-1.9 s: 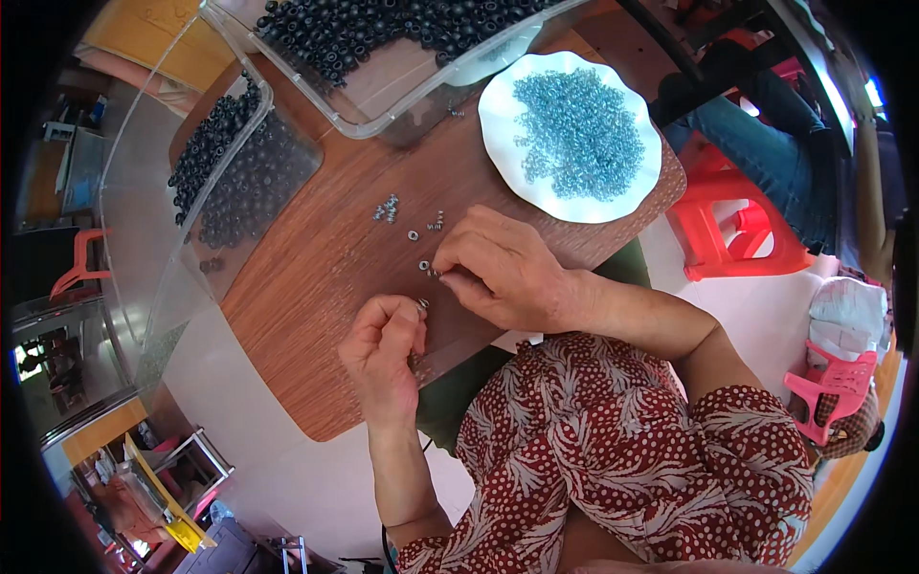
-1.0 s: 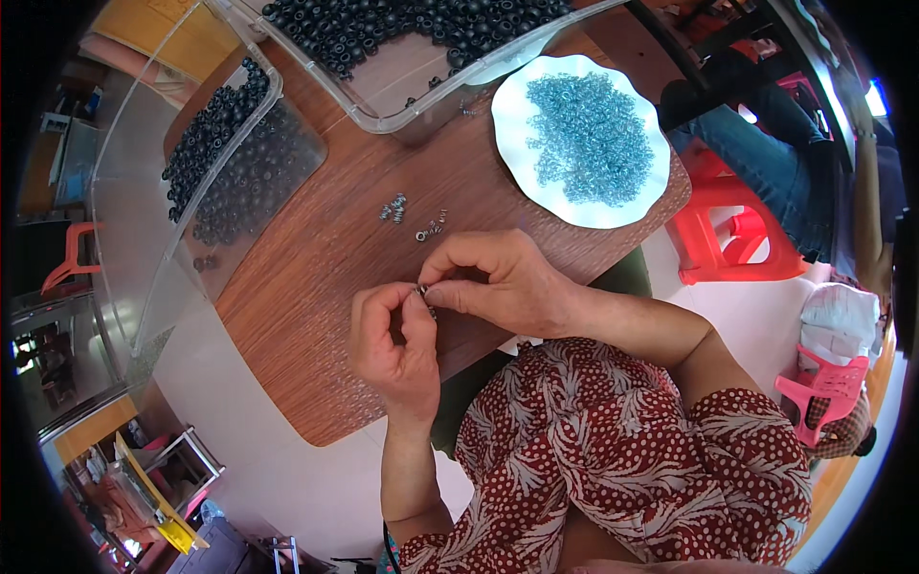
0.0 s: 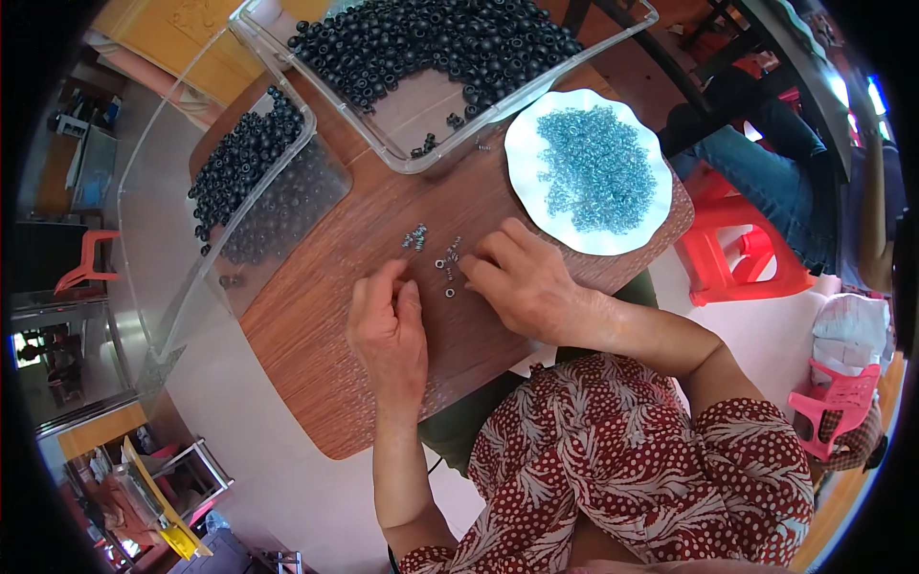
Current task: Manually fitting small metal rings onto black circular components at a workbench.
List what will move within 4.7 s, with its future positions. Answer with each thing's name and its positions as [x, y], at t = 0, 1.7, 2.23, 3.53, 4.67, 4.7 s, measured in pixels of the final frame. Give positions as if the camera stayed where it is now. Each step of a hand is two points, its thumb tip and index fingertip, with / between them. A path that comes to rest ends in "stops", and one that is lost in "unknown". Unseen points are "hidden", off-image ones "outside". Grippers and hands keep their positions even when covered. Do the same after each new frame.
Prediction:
small tangle of metal rings: hidden [406, 266] [397, 273] [405, 287] [416, 302] [415, 302]
left hand: [409, 288]/[404, 269] [400, 276]/[396, 263] [396, 281]/[390, 273] [393, 288]/[402, 281] stops
right hand: [488, 281]/[473, 266] [462, 249]/[459, 237] [420, 265]/[411, 247] [422, 288]/[419, 276] [421, 296]/[414, 285] [421, 297]/[413, 285]

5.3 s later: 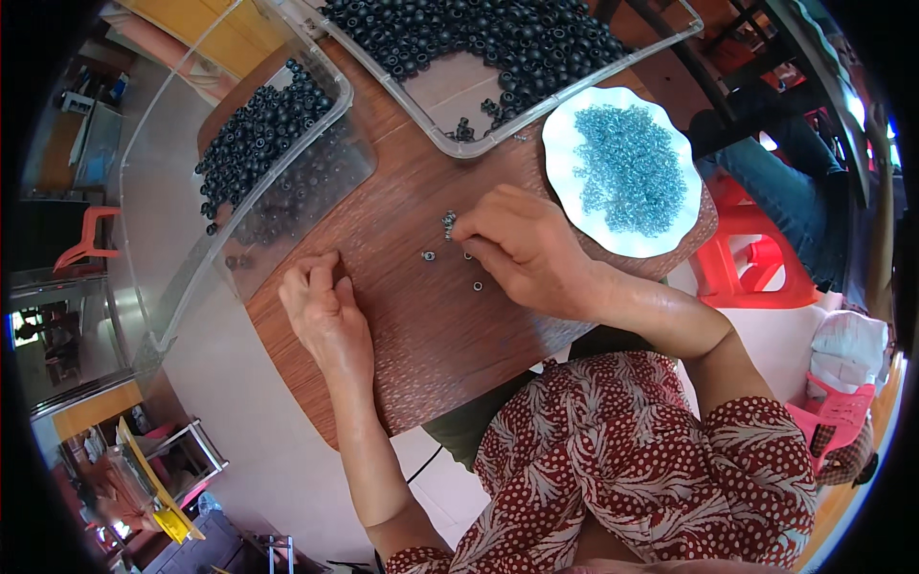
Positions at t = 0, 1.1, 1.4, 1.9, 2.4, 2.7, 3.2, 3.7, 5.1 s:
black round bead: hidden hidden hidden hidden hidden [509, 219] [479, 307] [474, 327] [507, 335]
left hand: [337, 284]/[332, 255] [450, 304]/[428, 280] [495, 303]/[468, 243] [460, 257]/[444, 225] [450, 253]/[437, 225] [476, 259]/[468, 225] [467, 313]/[465, 280] [467, 342]/[465, 304] [511, 340]/[509, 322]
right hand: [475, 238]/[469, 230] [471, 315]/[458, 294] [516, 321]/[515, 306] [529, 26]/[511, 24] [523, 51]/[505, 41] [523, 233]/[498, 220] [498, 315]/[478, 297] [524, 314]/[519, 296] [521, 347]/[532, 310]

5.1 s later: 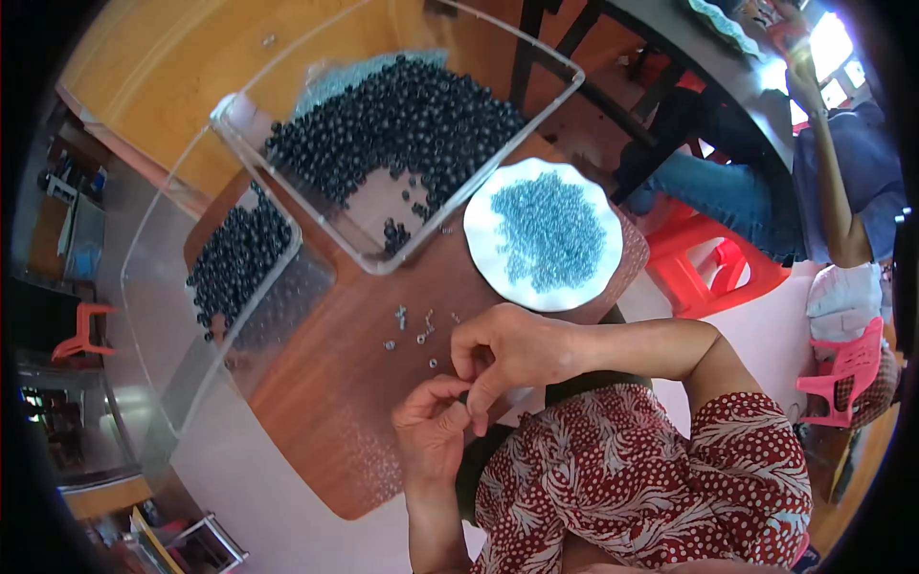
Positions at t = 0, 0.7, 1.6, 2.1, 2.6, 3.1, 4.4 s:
black round bead: [464, 397] [418, 352] [447, 368] [471, 385] [470, 387] [475, 386] [493, 392]
small black insert: hidden hidden [475, 364] [488, 380] [484, 382] [484, 388] hidden
left hand: [466, 401]/[465, 387] [412, 362]/[426, 344] [436, 379]/[448, 358] [460, 391]/[467, 374] [460, 394]/[467, 375] [466, 393]/[470, 373] [491, 397]/[490, 380]
right hand: [474, 406]/[480, 374] [404, 192]/[399, 186] [495, 377]/[480, 366] [501, 388]/[494, 371] [495, 383]/[487, 370] [497, 387]/[489, 378] [501, 391]/[489, 376]

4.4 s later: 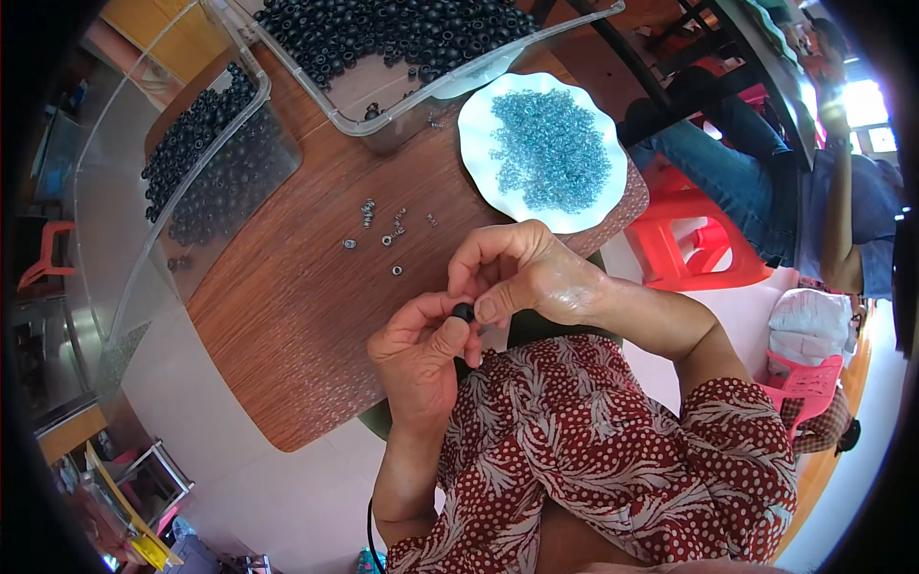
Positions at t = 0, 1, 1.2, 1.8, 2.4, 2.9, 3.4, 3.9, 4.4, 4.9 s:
black round bead: [462, 313] [421, 295] [420, 290] [225, 278] hidden hidden hidden hidden hidden hidden
black round bead: hidden hidden hidden hidden hidden hidden [392, 80] [409, 269] [427, 268] [457, 270]
left hand: [460, 318]/[460, 298] [414, 302]/[416, 278] [413, 297]/[413, 273] [224, 285]/[212, 254] [254, 246]/[210, 219] [316, 233]/[306, 217] [340, 241]/[332, 221] [397, 276]/[382, 251] [414, 278]/[411, 266] [443, 274]/[438, 267]
right hand: [473, 313]/[460, 293] [445, 281]/[427, 266] [441, 286]/[423, 265] [455, 172]/[447, 145] [419, 56]/[412, 60] [425, 95]/[420, 93] [408, 84]/[395, 74] [416, 261]/[408, 252] [434, 247]/[426, 252] [468, 256]/[445, 254]

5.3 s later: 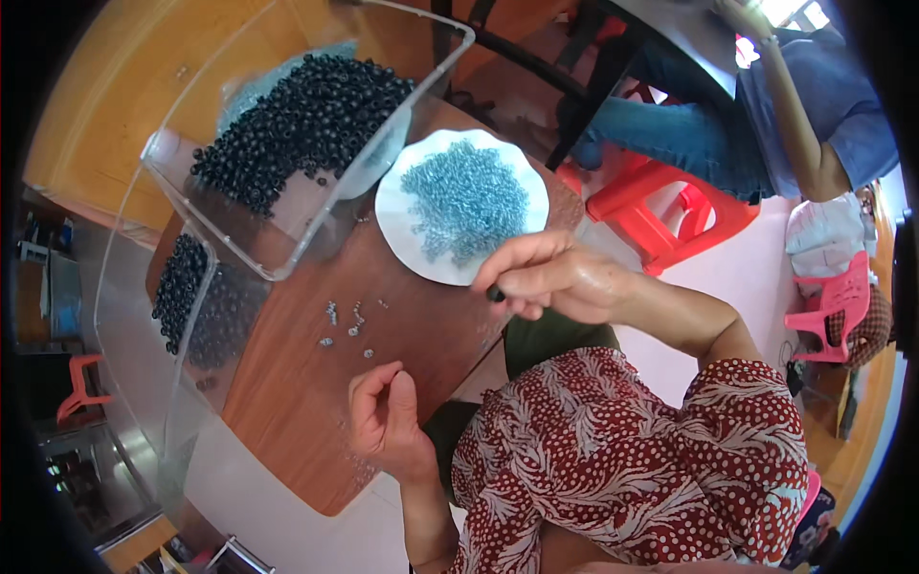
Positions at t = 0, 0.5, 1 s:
black round bead: [495, 293] [554, 256] [431, 273]
right hand: [505, 283]/[485, 285] [563, 250]/[545, 257] [449, 283]/[420, 261]

